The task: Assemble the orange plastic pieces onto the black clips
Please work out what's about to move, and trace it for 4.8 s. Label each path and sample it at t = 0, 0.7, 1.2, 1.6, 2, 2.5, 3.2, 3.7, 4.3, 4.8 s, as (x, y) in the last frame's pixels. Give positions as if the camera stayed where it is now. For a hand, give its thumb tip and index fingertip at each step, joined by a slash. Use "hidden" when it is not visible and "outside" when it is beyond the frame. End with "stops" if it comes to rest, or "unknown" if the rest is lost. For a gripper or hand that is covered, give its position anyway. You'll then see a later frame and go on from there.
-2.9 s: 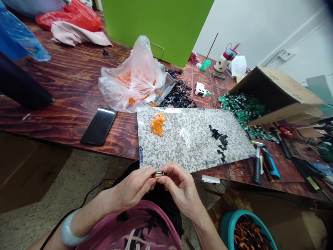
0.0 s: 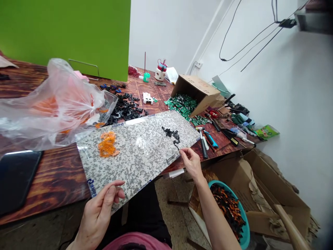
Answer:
black plastic clip: (177, 146) (126, 188) (123, 183) (122, 182) (121, 177) (121, 179) (123, 179) (124, 179) (120, 181) (117, 188)
small metal pin: hidden hidden hidden (156, 142) (117, 185) (117, 185) (119, 187) (120, 188) (117, 192) (121, 191)
left hand: (116, 189)/(123, 183) (122, 190)/(129, 187) (117, 188)/(123, 183) (115, 184)/(123, 180) (114, 182)/(124, 188) (114, 185)/(125, 181) (116, 186)/(128, 185) (120, 185)/(129, 184) (115, 183)/(124, 182) (117, 190)/(118, 205)
right hand: (180, 151)/(178, 153) (133, 179)/(134, 188) (155, 144)/(154, 146) (156, 143)/(155, 145) (125, 190)/(124, 193) (123, 190)/(121, 194) (123, 189)/(122, 195) (123, 191)/(122, 198) (119, 194)/(121, 192) (124, 193)/(126, 192)

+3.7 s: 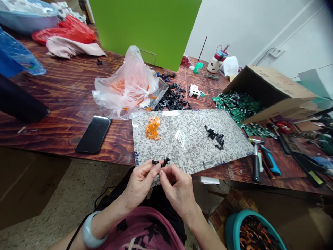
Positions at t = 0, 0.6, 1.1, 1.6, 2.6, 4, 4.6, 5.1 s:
black plastic clip: (164, 162) (160, 163) (157, 167) (159, 175) (161, 168) (156, 160) stops
small metal pin: (160, 169) (157, 170) (160, 171) (165, 178) (164, 170) hidden hidden hidden
left hand: (161, 166)/(167, 168) (156, 162)/(162, 165) (156, 169)/(154, 182) (160, 177)/(153, 192) (157, 168)/(161, 175) (155, 164)/(155, 177) stops
right hand: (162, 173)/(160, 178) (159, 174)/(160, 172) (161, 174)/(164, 174) (163, 181)/(165, 182) (160, 175)/(164, 167) (157, 172)/(154, 172) (154, 173)/(149, 175) (155, 172)/(154, 176)

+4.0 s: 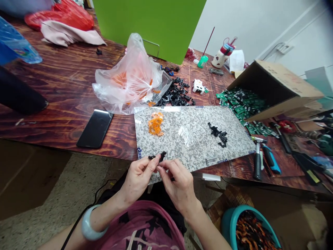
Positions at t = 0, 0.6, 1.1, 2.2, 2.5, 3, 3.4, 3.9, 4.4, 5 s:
black plastic clip: (161, 157) (159, 157) (159, 158) (156, 173) (159, 167) (160, 157) (162, 156) (160, 166) (159, 157) (156, 153)
orange plastic piece: hidden hidden hidden hidden hidden hidden hidden hidden (160, 117) (172, 124)
left hand: (159, 160)/(159, 174) (157, 160)/(158, 173) (156, 160)/(157, 173) (159, 173)/(156, 188) (158, 164)/(157, 176) (158, 158)/(162, 163) (158, 159)/(163, 167) (156, 169)/(156, 183) (156, 156)/(157, 166) (155, 155)/(156, 161)
right hand: (161, 169)/(158, 169) (159, 170)/(153, 171) (159, 169)/(158, 173) (160, 180)/(169, 172) (161, 180)/(162, 165) (163, 166)/(165, 164) (167, 161)/(166, 157) (164, 166)/(163, 174) (163, 119)/(162, 119) (176, 126)/(174, 122)

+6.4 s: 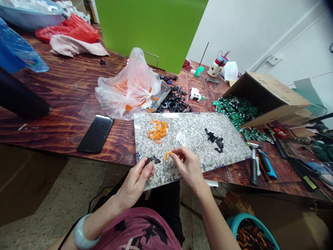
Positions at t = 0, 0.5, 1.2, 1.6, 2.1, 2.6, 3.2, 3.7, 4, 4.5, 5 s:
black plastic clip: (153, 160) (156, 161) (155, 162) (154, 162) (156, 168) (160, 173) (163, 170) (158, 180) (152, 193) (149, 194) (146, 193)
orange plastic piece: (168, 154) (157, 164) (156, 165) (155, 165) (156, 171) (160, 176) (164, 173) (158, 177) (151, 191) (149, 191) (146, 191)
small hammer with black grip: (254, 163) (254, 163) (254, 163) (254, 163) (254, 163) (254, 163) (254, 163) (254, 163) (256, 161) (273, 161) (175, 204)
left hand: (151, 165)/(153, 169) (155, 169)/(159, 173) (154, 170)/(156, 176) (152, 169)/(155, 177) (152, 175)/(155, 183) (156, 178)/(160, 183) (161, 178)/(163, 183) (155, 186)/(155, 183) (150, 199)/(150, 205) stops
right hand: (171, 155)/(170, 156) (164, 165)/(162, 164) (163, 166)/(160, 163) (161, 167)/(159, 165) (160, 172)/(159, 171) (163, 179)/(161, 175) (169, 176)/(168, 174) (218, 152)/(217, 149) (248, 151)/(250, 147) (254, 170)/(253, 168) (177, 213)/(171, 211)

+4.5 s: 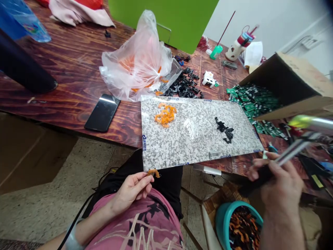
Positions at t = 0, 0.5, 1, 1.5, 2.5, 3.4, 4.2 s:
black plastic clip: (153, 174) (150, 173) (151, 172) (154, 172) (162, 170) (185, 185) hidden
orange plastic piece: (153, 172) (150, 171) (151, 171) (154, 171) (162, 171) (185, 187) hidden
small hammer with black grip: (289, 154) (177, 185) (178, 184) (172, 184) (260, 150) (265, 155) (265, 155)
left hand: (153, 176)/(153, 183) (153, 176)/(154, 182) (153, 176)/(154, 182) (153, 176)/(154, 182) (156, 174)/(163, 170) (184, 194)/(186, 190) (178, 189)/(182, 184)
right hand: (266, 160)/(265, 158) (179, 193)/(174, 190) (181, 195)/(176, 192) (176, 195)/(171, 193) (259, 152)/(260, 151) (187, 188)/(184, 185) (266, 189)/(263, 185)

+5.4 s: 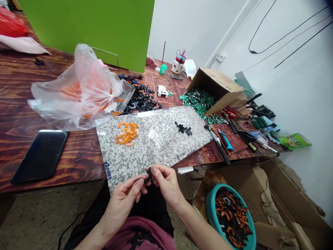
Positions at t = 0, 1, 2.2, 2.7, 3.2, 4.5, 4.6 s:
black plastic clip: (149, 176) (134, 171) (129, 172) (129, 171) (128, 171) (128, 173) (127, 174)
small metal pin: hidden (168, 138) (126, 180) (125, 183) (123, 185) (127, 181) (127, 181)
left hand: (144, 180)/(149, 177) (130, 173)/(136, 173) (126, 178)/(134, 187) (126, 177)/(135, 185) (125, 177)/(132, 187) (123, 178)/(131, 181) (123, 179)/(131, 184)
right hand: (152, 169)/(143, 173) (168, 139)/(167, 138) (132, 183)/(125, 182) (131, 184)/(123, 182) (129, 183)/(122, 183) (129, 180)/(130, 177) (128, 181)/(131, 177)

